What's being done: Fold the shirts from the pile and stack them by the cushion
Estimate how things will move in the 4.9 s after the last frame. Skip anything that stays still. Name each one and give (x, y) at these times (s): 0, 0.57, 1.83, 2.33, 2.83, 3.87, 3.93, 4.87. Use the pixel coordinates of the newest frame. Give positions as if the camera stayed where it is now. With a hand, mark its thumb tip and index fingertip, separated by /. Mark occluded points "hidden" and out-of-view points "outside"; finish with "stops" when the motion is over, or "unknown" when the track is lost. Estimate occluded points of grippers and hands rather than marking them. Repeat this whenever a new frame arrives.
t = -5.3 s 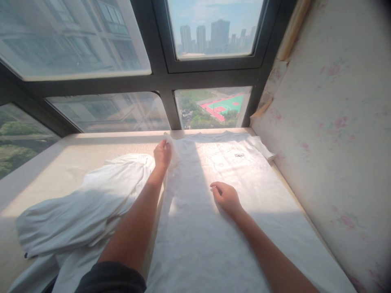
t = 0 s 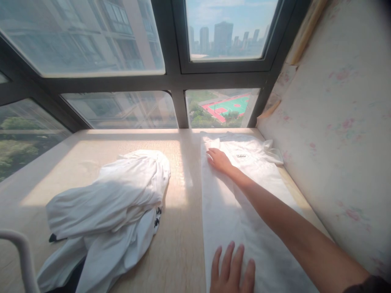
white T-shirt with small logo: (247, 203) (225, 206) hidden (217, 198) (217, 199) (221, 198) stops
left hand: outside/(251, 256) (219, 278)/(219, 246) (283, 251)/(277, 232) (284, 257)/(279, 237) (284, 260)/(278, 239) (201, 168)/(196, 159) stops
right hand: (211, 158)/(207, 152) (189, 164)/(188, 156) unknown

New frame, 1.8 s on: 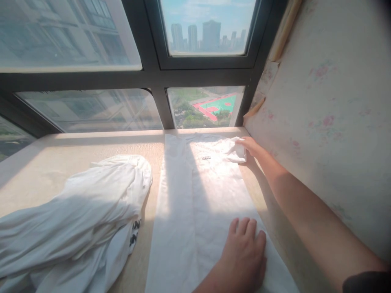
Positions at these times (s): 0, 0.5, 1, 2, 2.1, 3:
left hand: (269, 261)/(263, 239) (271, 266)/(266, 244) (271, 270)/(265, 246) (186, 173)/(181, 164) stops

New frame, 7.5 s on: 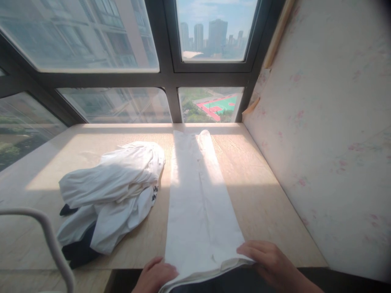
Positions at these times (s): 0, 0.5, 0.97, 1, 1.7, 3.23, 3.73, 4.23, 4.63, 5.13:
white T-shirt with small logo: (200, 195) (208, 204) (205, 198) (205, 197) (200, 179) (211, 207) (210, 213) (213, 211) (212, 205) (211, 203)
right hand: (255, 258)/(237, 256) (272, 267)/(254, 263) (260, 228)/(249, 228) (254, 215)/(245, 215) (210, 161)/(210, 156) (248, 264)/(239, 261) (264, 261)/(247, 259) (268, 209)/(266, 196) (225, 172)/(222, 166) (227, 173)/(223, 164)

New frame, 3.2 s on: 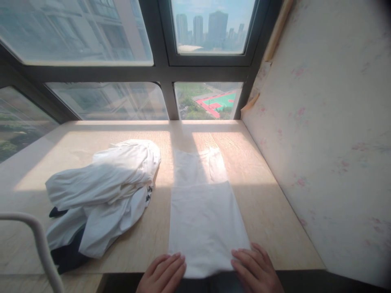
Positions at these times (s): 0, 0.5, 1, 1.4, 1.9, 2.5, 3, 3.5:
white T-shirt with small logo: (205, 210) (204, 217) (204, 220) (207, 207) (206, 205) (205, 200) (228, 156) (236, 144)
left hand: (175, 280)/(188, 268) (168, 280)/(181, 267) (158, 227)/(160, 219) (174, 188)/(173, 191) (176, 193)/(170, 184) (168, 200)/(164, 192) (168, 202)/(168, 196) (167, 203)/(169, 199)
right hand: (243, 268)/(233, 265) (259, 265)/(242, 264) (265, 214)/(262, 199) (222, 171)/(219, 165) (223, 172)/(220, 164) (197, 220)/(193, 200) (220, 164)/(220, 155) (230, 150)/(229, 144)

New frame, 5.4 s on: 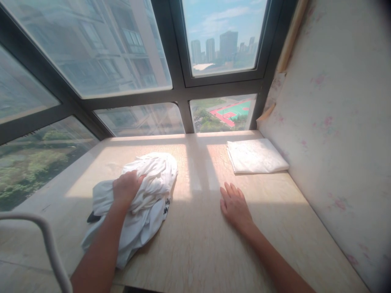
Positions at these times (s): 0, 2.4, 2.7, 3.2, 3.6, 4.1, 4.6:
white T-shirt with cartoon mouse print: (131, 191) (247, 219) (238, 241) (237, 242) (235, 246) stops
left hand: (146, 172)/(139, 176) (209, 229)/(213, 213) (213, 245)/(208, 224) (217, 264)/(210, 235) (195, 259)/(195, 243) (204, 242)/(208, 244) (213, 275)/(219, 253)
right hand: (223, 200)/(221, 189) (221, 218)/(222, 206) (224, 227)/(223, 209) (220, 225)/(221, 206) (243, 207)/(239, 205) (240, 224)/(244, 228) (247, 211)/(235, 207)

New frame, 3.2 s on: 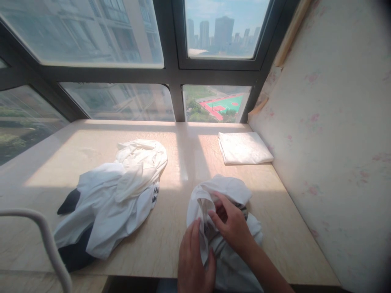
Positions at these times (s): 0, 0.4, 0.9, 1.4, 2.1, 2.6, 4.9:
white T-shirt with cartoon mouse print: (225, 226) (223, 230) (221, 228) (221, 231) (210, 236) (212, 224) hidden
left hand: (206, 247)/(200, 222) (185, 244)/(184, 229) (194, 228)/(198, 230) (202, 257)/(208, 237) (162, 202)/(167, 197) (173, 215)/(174, 206) unknown
right hand: (211, 212)/(212, 194) (234, 195)/(230, 192) (228, 210)/(232, 214) (238, 198)/(226, 194) (263, 237)/(245, 203) (274, 187)/(266, 183) unknown

